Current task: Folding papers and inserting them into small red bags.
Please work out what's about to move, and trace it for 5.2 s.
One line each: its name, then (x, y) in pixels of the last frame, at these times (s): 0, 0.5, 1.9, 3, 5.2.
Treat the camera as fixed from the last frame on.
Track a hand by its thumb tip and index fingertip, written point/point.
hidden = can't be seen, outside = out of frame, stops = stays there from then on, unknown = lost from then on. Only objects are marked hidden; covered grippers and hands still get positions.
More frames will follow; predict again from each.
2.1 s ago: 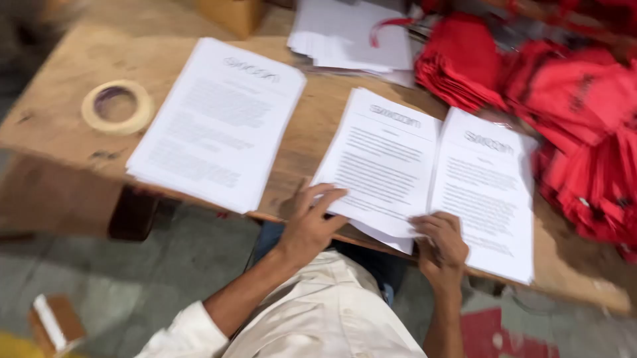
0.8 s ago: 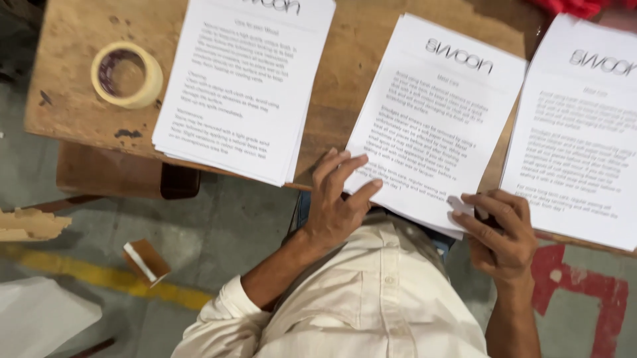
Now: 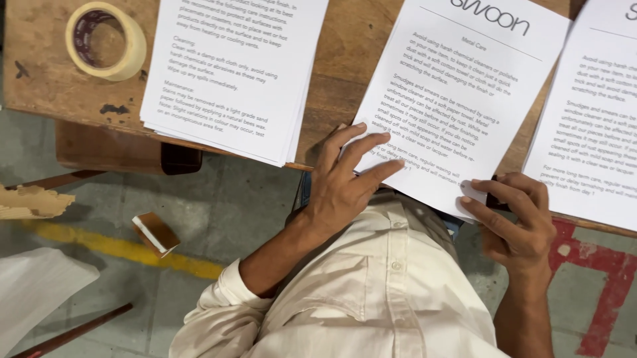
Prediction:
white printed Swoon instruction sheets: (456, 99) (444, 100) (441, 89) (434, 93) hidden
left hand: (388, 174)/(400, 164) (390, 174)/(400, 173) (379, 168)/(398, 156) (374, 168)/(395, 160) unknown
right hand: (471, 206)/(462, 200) (478, 202)/(474, 167) outside outside unknown

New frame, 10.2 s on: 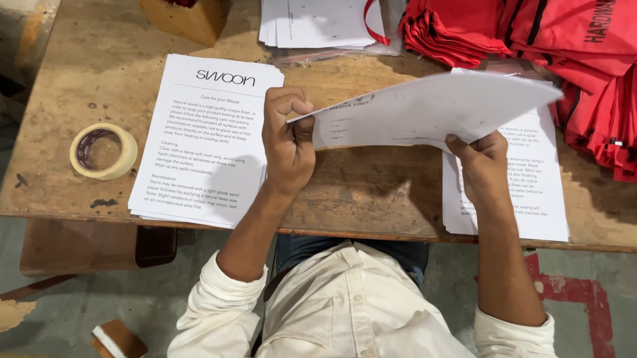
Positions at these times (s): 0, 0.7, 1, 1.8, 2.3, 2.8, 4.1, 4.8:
white printed Swoon instruction sheets: (418, 111) (394, 137) (358, 141) (351, 143) (356, 151) (361, 164) (357, 145) (354, 124)
left hand: (306, 112)/(307, 109) (315, 112)/(319, 115) (313, 114)/(328, 112) (312, 113)/(328, 119) (333, 119)/(314, 84) (329, 139)/(348, 116) (331, 105)/(360, 72) (369, 190)/(365, 166)
right hand: (448, 138)/(452, 120) (440, 154)/(448, 136) (396, 189)/(370, 148) (365, 197)/(341, 169) (357, 193)/(363, 143) (356, 150)/(369, 119) (398, 154)/(390, 154) (400, 149)/(387, 124)

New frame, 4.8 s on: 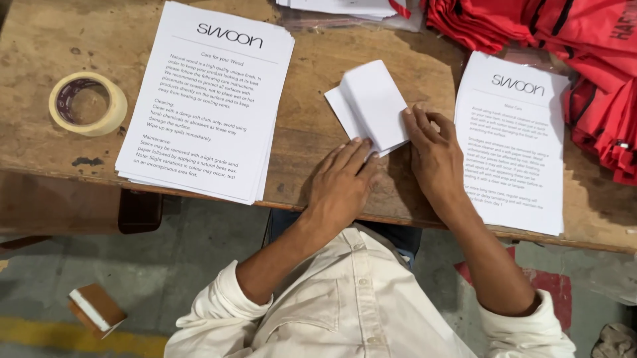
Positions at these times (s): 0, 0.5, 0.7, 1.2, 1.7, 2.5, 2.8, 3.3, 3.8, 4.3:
white printed Swoon instruction sheets: (370, 107) (367, 110) (366, 111) (363, 110) (366, 114) (358, 110) (359, 109) (357, 105) (368, 116) (379, 112)
left hand: (381, 179)/(378, 154) (370, 172)/(362, 156) (370, 173)/(360, 155) (369, 172)/(362, 146) (385, 166)/(379, 154) (377, 152)/(394, 119) (371, 149)/(400, 122) (374, 153)/(395, 123) (350, 106)/(370, 72) (352, 85)/(358, 82)
right hand: (416, 139)/(406, 111) (411, 148)/(384, 123) (410, 150)/(378, 127) (404, 153)/(375, 127) (401, 163)/(385, 136) (426, 174)/(407, 143) (418, 169)/(406, 140) (407, 160)/(407, 129) (411, 159)/(408, 137) (418, 96)/(426, 92)

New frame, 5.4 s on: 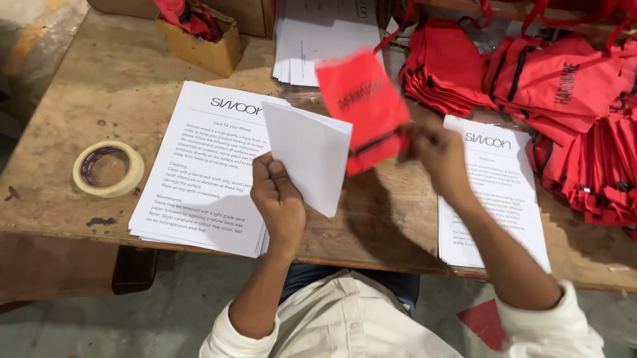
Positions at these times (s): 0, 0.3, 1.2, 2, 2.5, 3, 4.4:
white printed Swoon instruction sheets: (309, 154) (376, 161) (403, 126) (401, 127) (416, 132) (433, 140) (433, 155)
small red HARDWARE zip bag: (363, 109) (390, 116) (368, 146) (364, 146) (374, 137) (376, 144) (379, 155)
left hand: (275, 160)/(284, 156) (334, 160)/(336, 160) (390, 191)/(390, 183) (383, 192)/(384, 179) (373, 191)/(371, 186) (394, 186)/(382, 199) (340, 177)/(332, 181)
right hand: (415, 137)/(401, 130) (422, 185)/(419, 166) (401, 144)/(392, 130) (432, 133)/(386, 136) (417, 149)/(394, 137) (407, 195)/(415, 149) (395, 199)/(411, 158)

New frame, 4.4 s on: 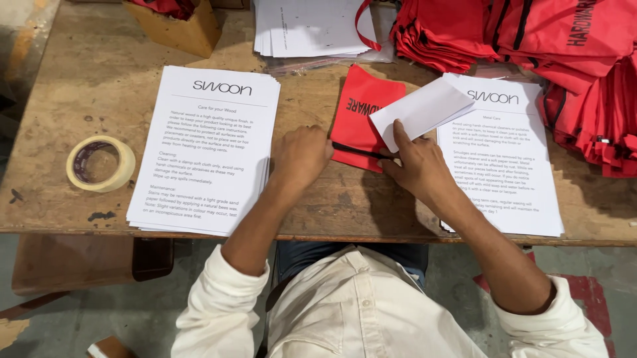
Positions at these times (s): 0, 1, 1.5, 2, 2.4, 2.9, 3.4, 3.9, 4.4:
white printed Swoon instruction sheets: (421, 112) (403, 82) (392, 88) (402, 100) (417, 191) (396, 187) (387, 188) (388, 191) (392, 181)
small red HARDWARE zip bag: (364, 119) (361, 129) (363, 127) (365, 131) (351, 129) (343, 127) (342, 122) (364, 120) (357, 115)
left hand: (327, 146)/(320, 152) (340, 163)/(343, 130) (334, 158)/(330, 145) (358, 161)/(361, 150) (360, 159)/(357, 156) (373, 163)/(366, 156) (379, 142)/(376, 142) (386, 159)/(390, 152) (366, 161)/(373, 150)
right hand: (386, 163)/(398, 119) (367, 125)/(388, 93) (364, 126)/(382, 96) (397, 126)/(400, 108) (426, 215)/(435, 189) (412, 198)/(425, 174) (399, 202)/(411, 172) (400, 195)/(413, 169) (405, 185)/(419, 167)

